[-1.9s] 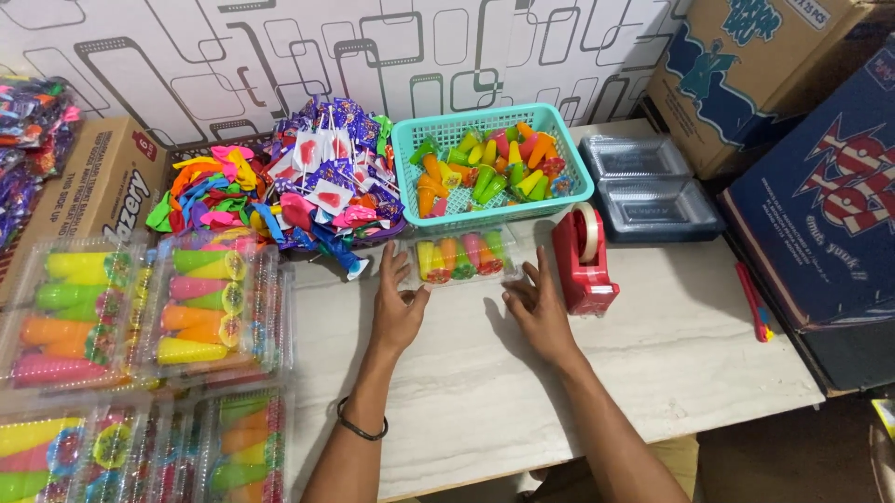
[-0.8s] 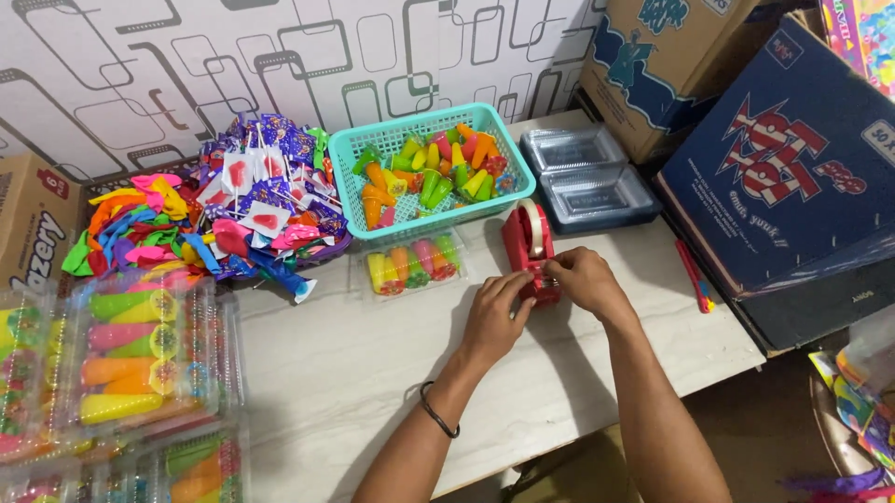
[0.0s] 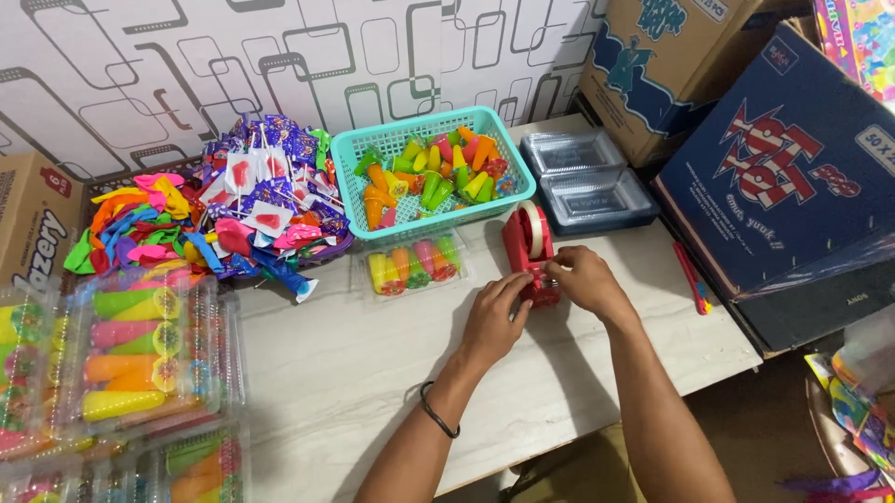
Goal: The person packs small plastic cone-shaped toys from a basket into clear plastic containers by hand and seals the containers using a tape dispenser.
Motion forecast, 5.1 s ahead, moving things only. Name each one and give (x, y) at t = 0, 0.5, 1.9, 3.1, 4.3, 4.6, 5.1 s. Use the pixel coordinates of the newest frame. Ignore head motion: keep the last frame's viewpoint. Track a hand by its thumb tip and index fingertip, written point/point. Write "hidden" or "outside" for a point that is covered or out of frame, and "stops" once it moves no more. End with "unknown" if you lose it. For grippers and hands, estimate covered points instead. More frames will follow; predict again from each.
left hand: (528, 301)/(534, 277) (534, 297)/(535, 278) (533, 297)/(530, 279) (356, 268)/(358, 257) (378, 302)/(370, 290) stops
right hand: (543, 265)/(549, 265) (543, 264)/(542, 277) (546, 296)/(549, 307) (539, 341)/(538, 307) (462, 284)/(485, 238) (414, 315)/(417, 310) (401, 320)/(411, 297)

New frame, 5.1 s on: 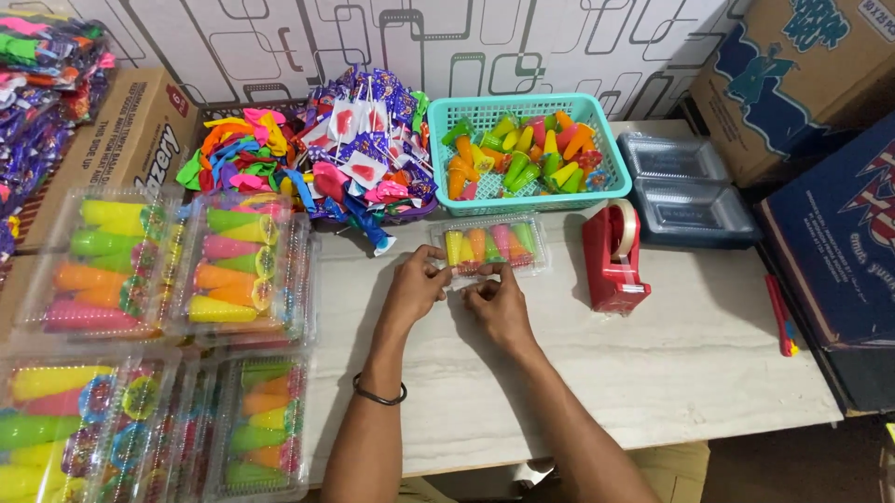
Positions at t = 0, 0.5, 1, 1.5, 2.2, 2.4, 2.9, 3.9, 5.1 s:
left hand: (452, 271)/(444, 260) (452, 271)/(445, 260) (453, 272)/(445, 261) (453, 272)/(445, 260) (453, 270)/(444, 259) (452, 268)/(443, 258) (462, 269)/(436, 247) (619, 299)/(621, 277) (613, 293)/(614, 279)
right hand: (468, 295)/(481, 275) (468, 285)/(488, 273) (476, 283)/(486, 277) (465, 292)/(464, 288) (464, 285)/(463, 285) (458, 289)/(456, 282) (476, 309)/(476, 301) (639, 272)/(634, 278) (634, 296)/(632, 307)

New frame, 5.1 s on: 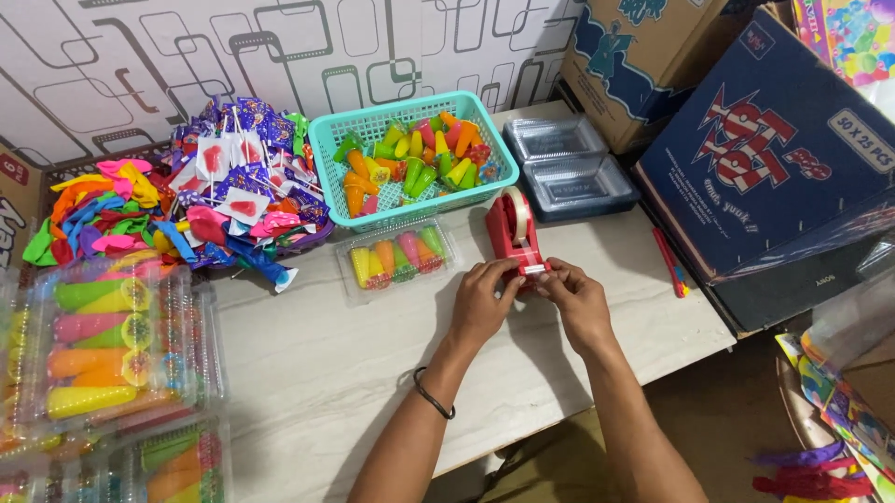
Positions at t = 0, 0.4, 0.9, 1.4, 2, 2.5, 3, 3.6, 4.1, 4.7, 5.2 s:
left hand: (520, 278)/(518, 264) (519, 279)/(518, 263) (449, 254)/(456, 245) (415, 273)/(407, 250) (417, 273)/(407, 251) (418, 274)/(406, 251) (419, 273)/(408, 251) (419, 271)/(408, 251) (420, 271)/(408, 250) (411, 263)/(395, 242) (358, 268)/(338, 248)
right hand: (537, 276)/(539, 286) (534, 278)/(535, 289) (560, 301)/(551, 297) (474, 291)/(474, 283) (455, 282)/(472, 264) (448, 274)/(467, 261) (453, 281)/(449, 271) (445, 275)/(451, 278) (453, 278)/(458, 266) (446, 290)/(456, 259) (459, 261)/(455, 243)

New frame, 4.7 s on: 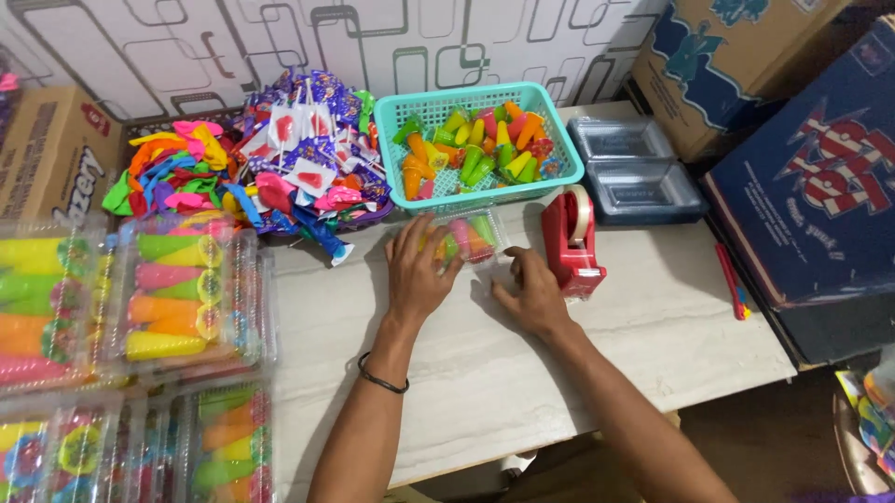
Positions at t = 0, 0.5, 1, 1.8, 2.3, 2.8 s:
clear plastic container of colorful cone toys: (450, 240) (455, 249) (436, 306) (215, 479) stops
left hand: (464, 252)/(451, 229) (409, 252)/(391, 230) (407, 332)/(383, 309) outside outside outside
right hand: (494, 283)/(508, 253) (510, 256)/(508, 237) (479, 289)/(474, 271) (258, 403)/(251, 378) (265, 429)/(259, 405) (265, 426)/(259, 405)

